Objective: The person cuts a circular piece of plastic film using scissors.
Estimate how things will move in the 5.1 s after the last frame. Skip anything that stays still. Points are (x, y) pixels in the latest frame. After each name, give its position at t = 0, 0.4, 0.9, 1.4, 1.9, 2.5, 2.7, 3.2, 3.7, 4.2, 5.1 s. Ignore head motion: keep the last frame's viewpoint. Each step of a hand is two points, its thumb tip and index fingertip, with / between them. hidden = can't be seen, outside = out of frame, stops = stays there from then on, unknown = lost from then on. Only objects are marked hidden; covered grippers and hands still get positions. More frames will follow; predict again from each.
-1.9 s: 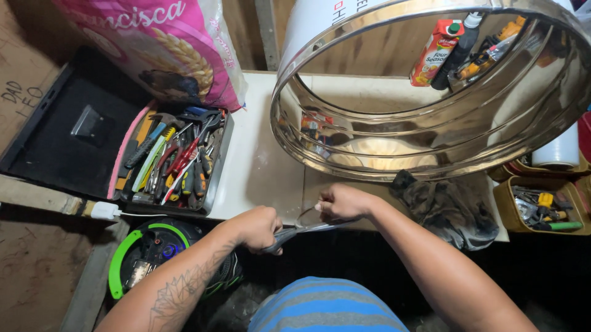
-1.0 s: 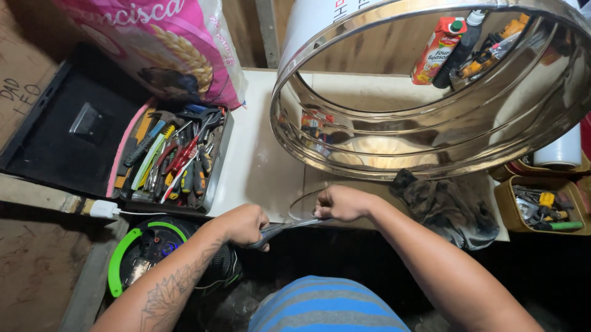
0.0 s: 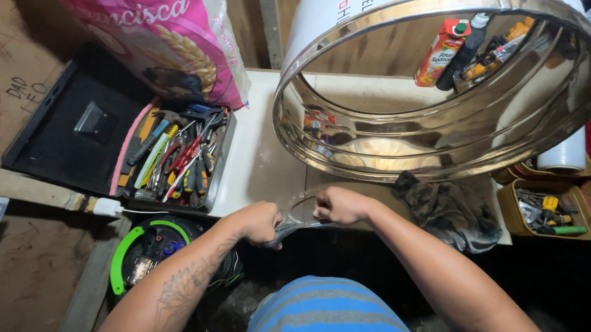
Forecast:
round hoop with clear plastic film: (319, 207) (324, 208) (326, 206) (324, 210) (324, 212) (336, 206) (334, 207) stops
left hand: (278, 239)/(271, 237) (279, 242)/(273, 238) (270, 251)/(263, 245) (280, 247)/(275, 238) (285, 249)/(275, 238) (277, 244)/(275, 241) (274, 246)/(271, 242) (277, 248)/(268, 238) (278, 241)/(273, 234) (285, 240)/(279, 235) (284, 237)/(279, 234)
right hand: (315, 212)/(322, 214) (314, 207)/(320, 210) (318, 226)/(324, 224) (317, 214)/(324, 214) (311, 210)/(321, 210) (314, 195)/(314, 194) (312, 197)/(319, 201) (320, 218)/(329, 216) (317, 209)/(326, 209) (316, 200)/(319, 203) (317, 191)/(316, 194)

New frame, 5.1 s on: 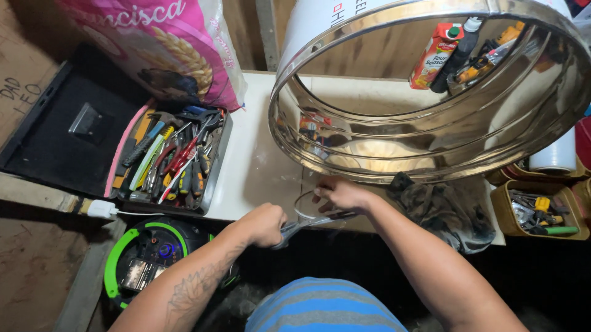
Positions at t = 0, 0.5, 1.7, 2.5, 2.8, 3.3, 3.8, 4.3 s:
large metal scissors: (300, 225) (290, 225) (297, 234) (295, 228) (294, 225) (295, 232) (297, 251) (301, 262)
round hoop with clear plastic film: (327, 205) (330, 207) (330, 211) (336, 207) (336, 205) (344, 217) (366, 211) (361, 218)
left hand: (280, 237)/(276, 234) (274, 244)/(265, 233) (277, 246)/(274, 242) (276, 254)/(270, 245) (275, 253)/(269, 243) (275, 258)/(269, 248) (274, 281)/(255, 270) (276, 298)/(259, 290)
right hand: (313, 192)/(312, 195) (318, 190)/(316, 195) (321, 183)/(320, 183) (361, 219)/(359, 206) (361, 216)/(360, 206) (368, 211)/(366, 205) (399, 227)/(397, 217) (399, 234)/(396, 221)

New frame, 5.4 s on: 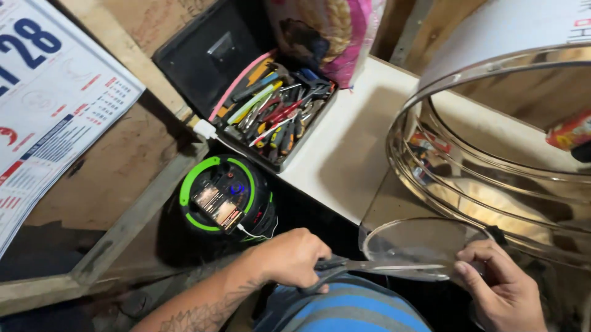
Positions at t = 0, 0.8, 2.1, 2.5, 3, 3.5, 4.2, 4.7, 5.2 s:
large metal scissors: (353, 266) (335, 239) (285, 212) (354, 250) (367, 269) (356, 275) (363, 279) (370, 279) (370, 271)
round hoop with clear plastic film: (425, 247) (368, 230) (409, 229) (450, 248) (469, 269) (473, 275) (472, 275) (471, 273) (465, 263)
left hand: (323, 290)/(321, 272) (337, 259)/(337, 239) (281, 246)/(270, 227) (321, 282)/(310, 264) (322, 290)/(311, 269) (311, 291)/(303, 274) (320, 295)/(311, 278) (326, 302)/(309, 276) (326, 290)/(313, 270)
right hand: (461, 263)/(461, 263) (366, 247)/(388, 242) (440, 241)/(444, 234) (487, 279)/(484, 266) (511, 305)/(505, 296) (507, 312)/(508, 304) (497, 312)/(509, 307) (487, 314)/(533, 309) (481, 298)/(496, 293)

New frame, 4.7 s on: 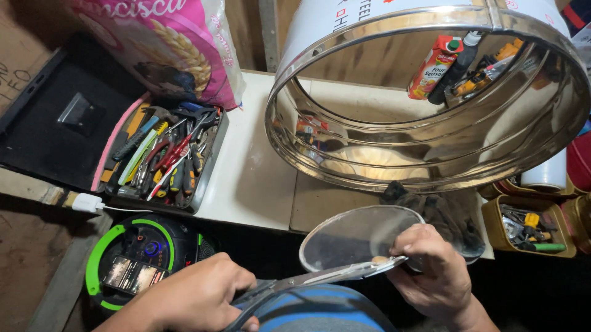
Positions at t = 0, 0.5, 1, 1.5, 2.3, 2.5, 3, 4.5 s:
large metal scissors: (291, 283) (291, 275) (295, 277) (295, 270) (299, 278) (299, 275) (305, 273) (314, 264)
round hoop with clear plastic film: (360, 241) (355, 234) (351, 239) (358, 239) (365, 236) (364, 234) (367, 234) (339, 275)
left hand: (255, 327)/(230, 311) (255, 315)/(236, 302) (260, 310)/(244, 296) (260, 310)/(247, 292) (257, 306)/(246, 297) (254, 301)/(245, 294) (266, 299)/(252, 291) (307, 290)/(304, 277)
right hand: (383, 269)/(406, 250) (375, 257)/(382, 249) (365, 249)/(383, 245) (379, 251)/(391, 243) (378, 256)/(393, 249) (377, 254)/(393, 249) (378, 253)/(395, 248) (348, 259)/(349, 263)

